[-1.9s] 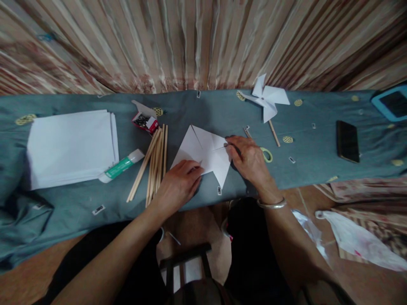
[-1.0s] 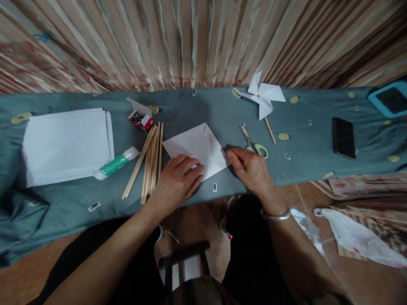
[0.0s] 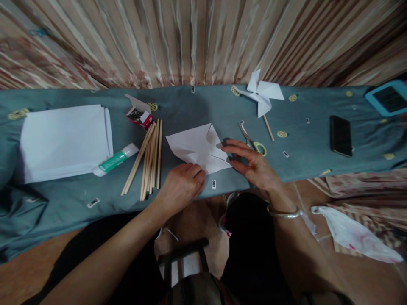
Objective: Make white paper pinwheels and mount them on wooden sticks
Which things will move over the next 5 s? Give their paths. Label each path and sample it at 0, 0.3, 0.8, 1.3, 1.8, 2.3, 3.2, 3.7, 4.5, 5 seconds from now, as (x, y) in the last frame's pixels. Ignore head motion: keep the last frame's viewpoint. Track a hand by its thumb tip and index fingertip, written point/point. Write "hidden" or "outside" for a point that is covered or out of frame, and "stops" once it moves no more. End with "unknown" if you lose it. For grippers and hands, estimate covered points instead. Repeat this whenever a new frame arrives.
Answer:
white paper pinwheel without a stick: (200, 153) (204, 159) (206, 161) (205, 159) stops
left hand: (203, 178)/(203, 178) (202, 184)/(202, 184) (202, 192)/(202, 190) (206, 192)/(214, 183) (206, 192)/(215, 183) (207, 191)/(212, 183) (208, 189)/(211, 183) (207, 190)/(211, 184) stops
right hand: (232, 161)/(220, 151) (238, 170)/(227, 164) (222, 175)/(216, 175) (214, 170)/(212, 173) (217, 177)/(217, 177) (215, 171)/(215, 172) (215, 169)/(214, 171) (212, 173)/(203, 167) (209, 172)/(200, 166) (216, 168)/(201, 161)

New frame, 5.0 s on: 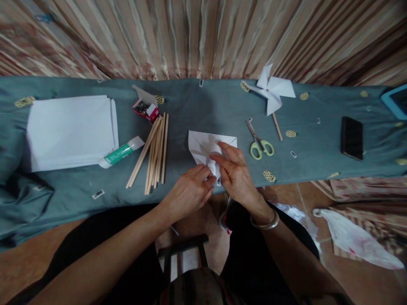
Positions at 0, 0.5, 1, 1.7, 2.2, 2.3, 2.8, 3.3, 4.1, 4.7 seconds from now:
left hand: (212, 186)/(213, 182) (211, 187)/(214, 182) (204, 180)/(209, 177) (215, 187)/(215, 180) (211, 181)/(211, 181) (211, 181)/(210, 180) (212, 185)/(209, 187) (215, 188)/(218, 182) stops
right hand: (221, 165)/(207, 157) (234, 149)/(225, 133) (234, 141)/(231, 144) (239, 154)/(238, 158) (241, 157)/(230, 154) (240, 159)/(229, 156) (235, 171)/(230, 169) (223, 167)/(218, 165) (221, 164)/(219, 162) (220, 163)/(218, 162)

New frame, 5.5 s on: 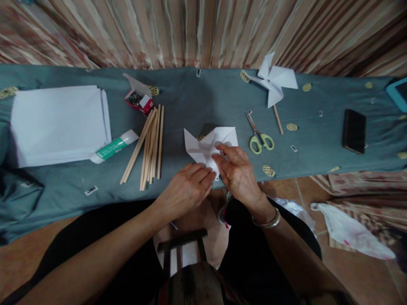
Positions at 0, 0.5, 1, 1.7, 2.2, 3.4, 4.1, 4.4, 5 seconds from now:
white paper pinwheel without a stick: (211, 151) (210, 151) (210, 151) (214, 150) (208, 148) (202, 156) stops
left hand: (212, 183)/(215, 177) (212, 183)/(214, 178) (211, 182)/(214, 178) (205, 180)/(209, 177) (179, 151)/(188, 150) (207, 185)/(207, 183) (206, 185)/(210, 178) (206, 187)/(207, 182) (206, 187)/(208, 182)
right hand: (217, 162)/(210, 158) (218, 166)/(210, 156) (217, 167)/(208, 156) (238, 140)/(230, 121) (238, 140)/(234, 128) (224, 174)/(220, 169) (212, 165)/(210, 165) stops

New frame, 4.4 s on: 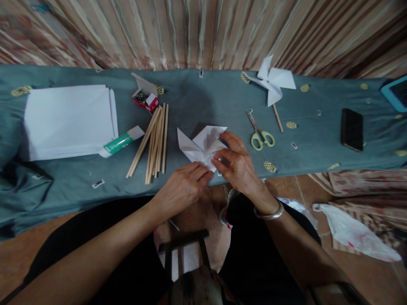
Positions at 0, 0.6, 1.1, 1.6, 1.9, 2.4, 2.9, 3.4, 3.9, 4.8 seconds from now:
left hand: (209, 180)/(210, 176) (209, 181)/(211, 177) (209, 181)/(211, 175) (209, 180)/(211, 175) (208, 180)/(211, 176) (209, 180)/(210, 177) (203, 172)/(203, 171) (176, 144)/(181, 145) (190, 160)/(196, 159) (203, 159)/(206, 157)
right hand: (213, 159)/(213, 159) (213, 159)/(213, 160) (212, 159)/(212, 160) (213, 160)/(212, 162) (215, 161)/(206, 159) (212, 162)/(201, 157) (212, 164)/(201, 157) (213, 166)/(202, 157) (214, 166)/(202, 156) (214, 163)/(203, 154)

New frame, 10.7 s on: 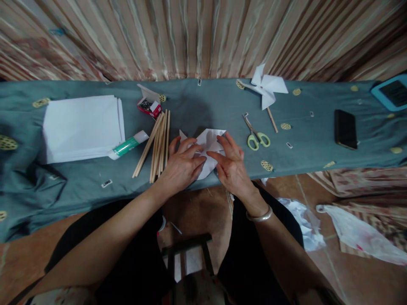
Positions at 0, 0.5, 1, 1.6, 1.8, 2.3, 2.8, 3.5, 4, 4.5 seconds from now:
white paper pinwheel without a stick: (205, 152) (204, 151) (204, 151) (206, 150) (201, 153) (200, 153) (198, 151) (195, 147) (175, 138) (13, 93)
left hand: (203, 163)/(206, 162) (203, 163)/(206, 162) (184, 144)/(189, 139) (194, 148)/(201, 150) (201, 154)/(203, 155) (206, 159)/(201, 152) (202, 155)/(196, 143) (194, 148)/(188, 140) (174, 141)/(168, 135) (29, 92)/(8, 80)
right hand: (220, 162)/(206, 154) (217, 164)/(204, 155) (216, 161)/(204, 155) (221, 161)/(207, 152) (218, 166)/(203, 156) (210, 175)/(199, 155) (204, 179)/(209, 144) (196, 152)/(203, 133) (193, 138)/(198, 122) (176, 131)/(175, 133)

